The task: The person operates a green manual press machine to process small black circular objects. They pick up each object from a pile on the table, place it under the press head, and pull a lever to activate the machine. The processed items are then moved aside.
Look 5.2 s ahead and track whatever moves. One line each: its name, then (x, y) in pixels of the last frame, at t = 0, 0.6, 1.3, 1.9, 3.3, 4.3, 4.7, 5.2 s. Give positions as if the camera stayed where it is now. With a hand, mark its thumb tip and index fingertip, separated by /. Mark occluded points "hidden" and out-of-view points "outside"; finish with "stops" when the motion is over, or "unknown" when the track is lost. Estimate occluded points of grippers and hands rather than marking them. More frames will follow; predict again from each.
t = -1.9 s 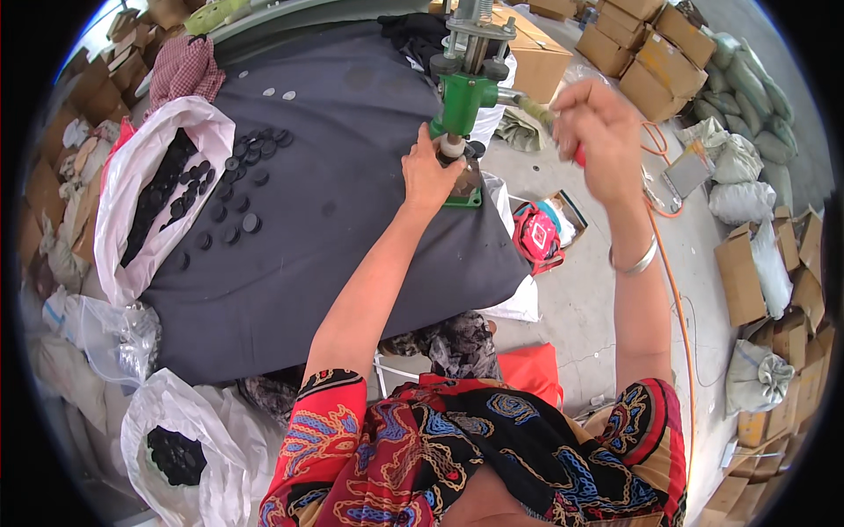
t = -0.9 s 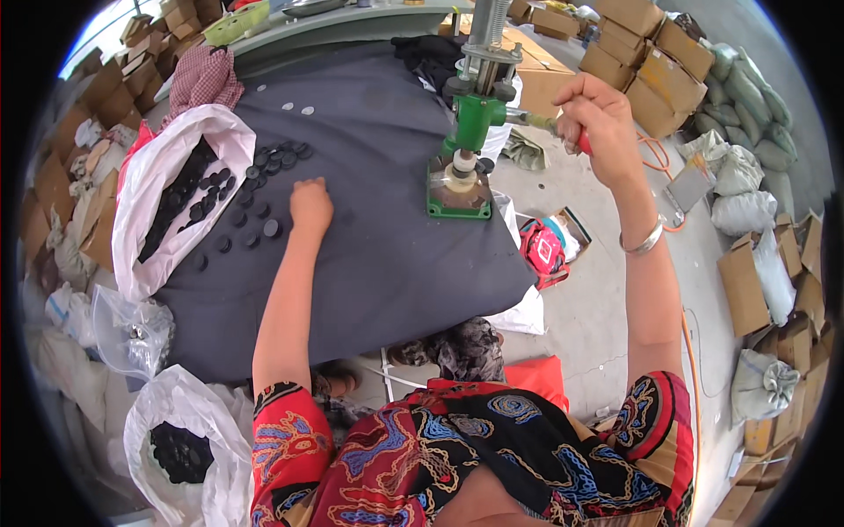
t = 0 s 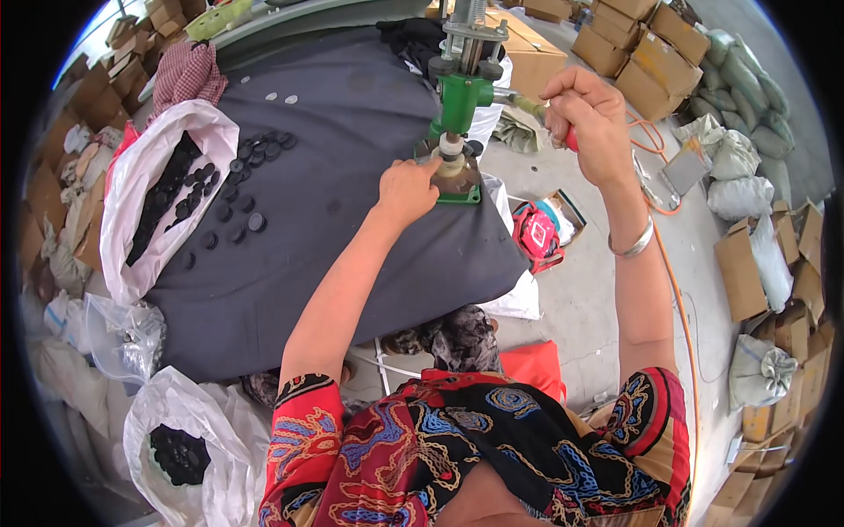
press lever with red knob: (546, 116) (527, 150) (548, 101) (539, 115) (535, 87) (549, 91) (543, 89) (549, 82)
small black round cap: (425, 162) (405, 178) (444, 154) (446, 155) hidden hidden hidden hidden
small black round cap: (256, 221) (256, 221) (256, 221) (256, 221) (314, 223) (323, 228) (321, 232) (354, 206)
left hand: (428, 185)/(437, 160) (419, 189)/(395, 157) (453, 164)/(423, 127) (461, 163)/(423, 126) (325, 224)/(321, 208) (322, 236)/(320, 217) (329, 242)/(321, 214) (362, 212)/(346, 181)
right hand: (558, 101)/(545, 99) (528, 198)/(523, 194) (561, 71)/(545, 67) (560, 104)/(546, 103) (545, 46)/(532, 44) (569, 47)/(558, 46) (561, 47)/(548, 44) (565, 38)/(553, 34)

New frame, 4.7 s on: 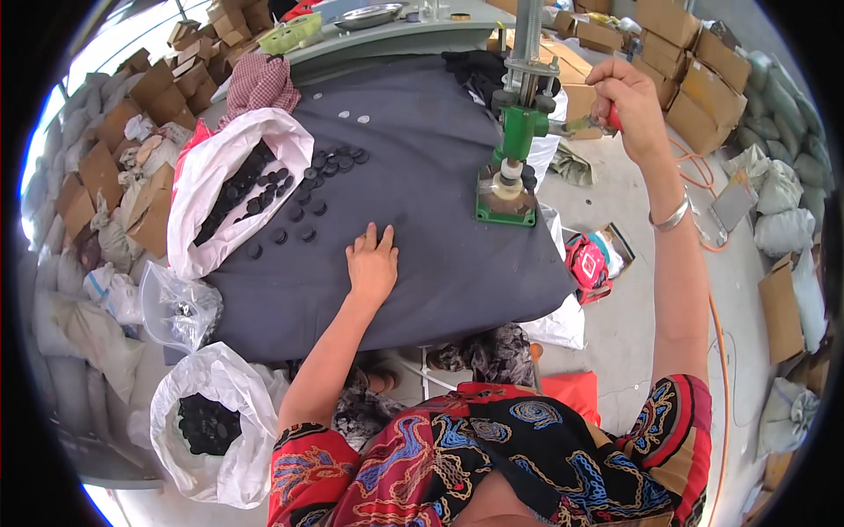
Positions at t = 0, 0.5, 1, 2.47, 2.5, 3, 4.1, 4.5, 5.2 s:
press lever with red knob: (585, 123) (591, 116) (590, 115) (581, 134) (585, 132) (588, 120) (567, 172) (574, 149) (585, 120)
small black round cap: (388, 240) (425, 217) (501, 176) hidden hidden hidden hidden hidden hidden
small black round cap: (306, 233) (306, 233) (306, 233) (339, 240) (337, 239) (482, 190) hidden hidden hidden
small black round cap: (295, 212) (295, 212) (295, 212) (295, 212) (295, 212) (295, 212) (295, 212) (307, 220) (328, 233)
left hand: (391, 252)/(386, 226) (425, 228)/(412, 198) (502, 194)/(483, 156) (338, 245)/(335, 227) (339, 245)/(338, 227) (489, 200)/(475, 164) (437, 202)/(427, 174) (296, 217)/(287, 201) (334, 241)/(327, 221)
right hand: (599, 84)/(589, 82) (602, 75)/(592, 73) (604, 73)/(595, 71) (599, 116)/(588, 115) (598, 105)/(587, 104) (601, 81)/(591, 78) (573, 219)/(569, 217) (592, 159)/(585, 157) (595, 82)/(586, 82)

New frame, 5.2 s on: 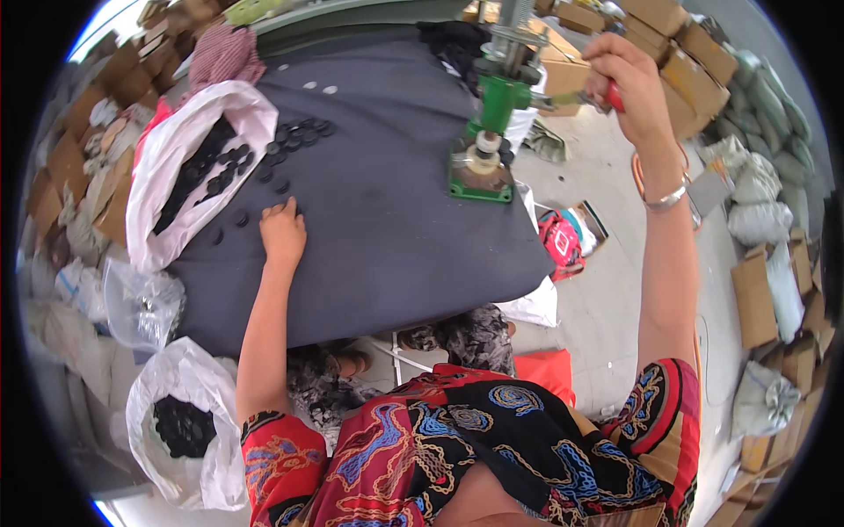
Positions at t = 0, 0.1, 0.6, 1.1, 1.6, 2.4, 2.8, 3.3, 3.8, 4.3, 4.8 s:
press lever with red knob: (580, 97) (577, 97) (585, 97) (583, 103) (561, 149) (580, 102) (579, 101) (582, 101) (562, 151) (567, 122) (576, 109)
small black round cap: (295, 209) (311, 206) (480, 158) (484, 158) hidden hidden hidden hidden hidden hidden hidden
small black round cap: (280, 184) (280, 184) (280, 184) (280, 184) (280, 184) (316, 197) (468, 160) (482, 156) hidden hidden hidden
left hand: (301, 218)/(294, 196) (313, 212)/(303, 187) (480, 167)/(470, 125) (491, 161)/(463, 125) (363, 171)/(352, 145) (323, 203)/(316, 182) (472, 172)/(456, 130) (491, 162)/(463, 124) (435, 168)/(422, 135) (251, 216)/(243, 202) (256, 228)/(242, 213)
right hand: (595, 60)/(585, 58) (592, 60)/(582, 57) (601, 59)/(590, 56) (601, 73)/(591, 70) (566, 194)/(562, 193) (594, 73)/(583, 69) (597, 69)/(586, 67) (598, 69)/(588, 67) (564, 203)/(562, 202) (587, 125)/(581, 124) (592, 86)/(580, 81)

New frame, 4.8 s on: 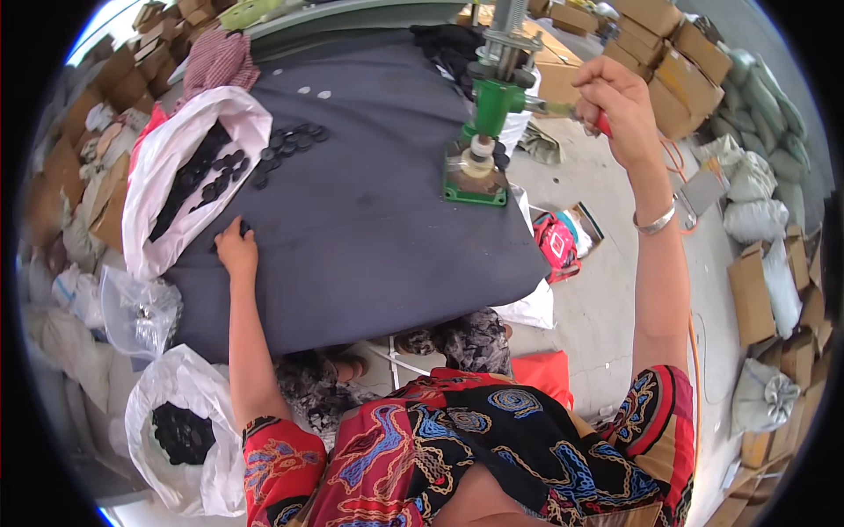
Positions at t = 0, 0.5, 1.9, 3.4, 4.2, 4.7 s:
press lever with red knob: (571, 112) (573, 108) (562, 135) (576, 105) (563, 127) (578, 93)
small black round cap: (244, 228) (452, 164) hidden hidden hidden hidden
small black round cap: (212, 245) (212, 245) (212, 238) (478, 158) hidden hidden
left hand: (250, 234)/(236, 219) (458, 176)/(444, 135) (238, 221)/(224, 217) (488, 164)/(460, 126) (300, 198)/(294, 184) (265, 183)/(255, 171)
right hand: (587, 89)/(575, 84) (591, 86)/(578, 82) (578, 156)/(573, 153) (594, 78)/(583, 76) (579, 138)/(572, 134) (593, 55)/(584, 56)

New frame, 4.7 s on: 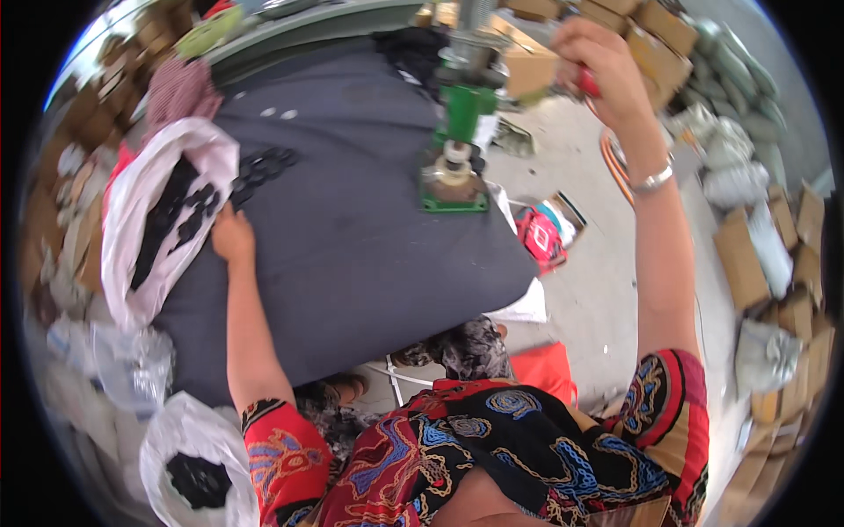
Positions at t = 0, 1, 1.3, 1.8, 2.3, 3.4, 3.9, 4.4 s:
press lever with red knob: (551, 90) (551, 85) (552, 87) (548, 99) (526, 155) (536, 141) (546, 70) (551, 55)
small black round cap: (236, 206) (432, 172) (447, 165) (448, 166) hidden hidden hidden hidden
left hand: (238, 215)/(226, 205) (432, 184)/(419, 151) (451, 176)/(432, 142) (456, 169)/(431, 139) (405, 216)/(391, 188) (368, 258)/(364, 243) (404, 232)/(403, 216) (389, 229)/(390, 216)
right hand: (564, 47)/(554, 49) (561, 42)/(553, 40) (563, 41)/(556, 39) (564, 63)/(556, 61) (528, 202)/(525, 203) (543, 182)/(542, 174) outside (506, 126)/(506, 122)

